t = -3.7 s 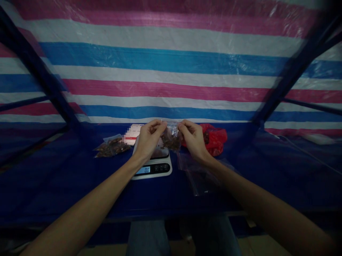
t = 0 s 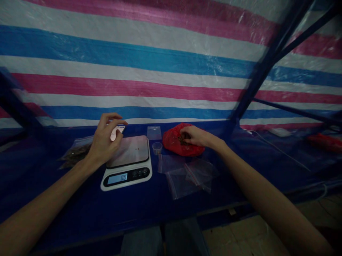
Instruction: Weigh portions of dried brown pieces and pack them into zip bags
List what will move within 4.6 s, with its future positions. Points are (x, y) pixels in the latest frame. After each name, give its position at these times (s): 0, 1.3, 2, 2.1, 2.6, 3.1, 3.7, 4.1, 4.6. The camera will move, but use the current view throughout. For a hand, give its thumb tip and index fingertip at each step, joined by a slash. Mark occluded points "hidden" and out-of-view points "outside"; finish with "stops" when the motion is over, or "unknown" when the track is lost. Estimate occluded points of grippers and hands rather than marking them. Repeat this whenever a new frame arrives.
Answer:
left hand: (120, 129)/(128, 124) (121, 130)/(123, 125) (122, 133)/(123, 138) (123, 133)/(124, 137) (123, 134)/(125, 138) stops
right hand: (186, 141)/(182, 140) (174, 131)/(172, 130) (161, 144)/(155, 144) (171, 135)/(165, 136) (182, 147)/(179, 147) (172, 131)/(170, 132) (158, 145)/(147, 144) (156, 134)/(154, 138) (161, 137)/(160, 139)

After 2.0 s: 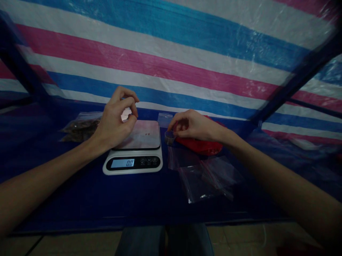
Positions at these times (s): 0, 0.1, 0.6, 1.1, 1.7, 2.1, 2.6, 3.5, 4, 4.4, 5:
right hand: (176, 133)/(169, 132) (189, 124)/(182, 125) (198, 141)/(194, 141) (193, 120)/(190, 120) (172, 133)/(160, 130) (173, 121)/(169, 124) (177, 125)/(175, 127) (174, 146)/(173, 147) (173, 130)/(171, 131) (164, 145)/(163, 148) (167, 139)/(168, 139)

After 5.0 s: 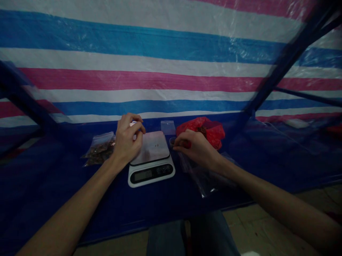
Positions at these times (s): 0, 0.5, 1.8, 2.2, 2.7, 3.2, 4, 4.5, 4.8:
left hand: (139, 132)/(144, 135) (138, 131)/(143, 134) (136, 129)/(141, 134) (139, 130)/(142, 135) (139, 131)/(143, 135) (140, 131)/(144, 136) (119, 127)/(125, 130) (141, 134)/(144, 139) (134, 131)/(139, 137)
right hand: (174, 149)/(175, 148) (178, 133)/(171, 136) (181, 131)/(176, 131) (211, 130)/(211, 136) (194, 144)/(191, 137) (194, 141)/(190, 141) (199, 135)/(193, 137) (200, 131)/(198, 128) (200, 133)/(197, 130)

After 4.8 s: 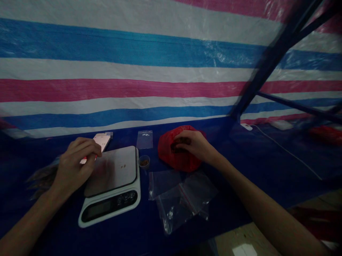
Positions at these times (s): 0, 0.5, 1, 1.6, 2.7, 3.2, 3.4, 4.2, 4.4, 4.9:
right hand: (176, 146)/(173, 143) (179, 142)/(180, 139) (146, 157)/(141, 160) (138, 165)/(128, 170) (175, 153)/(170, 152) (175, 142)/(174, 142) (159, 148)/(158, 148) (140, 161)/(136, 161) (139, 158)/(133, 159) (137, 152)/(136, 153)

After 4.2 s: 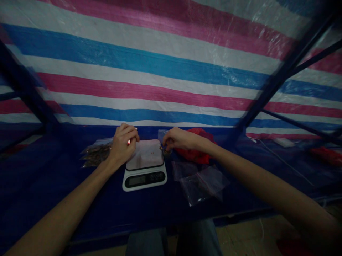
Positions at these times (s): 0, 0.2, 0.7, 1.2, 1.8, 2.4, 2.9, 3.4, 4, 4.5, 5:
right hand: (167, 149)/(163, 150) (166, 147)/(161, 147) (164, 143)/(163, 143) (179, 154)/(173, 152) (177, 147)/(177, 149) (178, 149)/(173, 150) (173, 148)/(171, 149) (170, 144)/(166, 141) (188, 171)/(187, 171) (195, 143)/(189, 143) (214, 162)/(215, 164)

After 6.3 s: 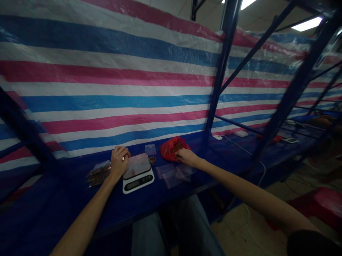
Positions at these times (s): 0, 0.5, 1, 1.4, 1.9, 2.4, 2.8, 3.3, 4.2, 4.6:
right hand: (178, 158)/(177, 160) (178, 153)/(176, 152) (165, 144)/(164, 144) (155, 152)/(152, 155) (175, 147)/(169, 150) (180, 141)/(176, 143) (189, 135)/(188, 138) (197, 164)/(199, 165) (168, 152)/(167, 153) (169, 148)/(168, 149)

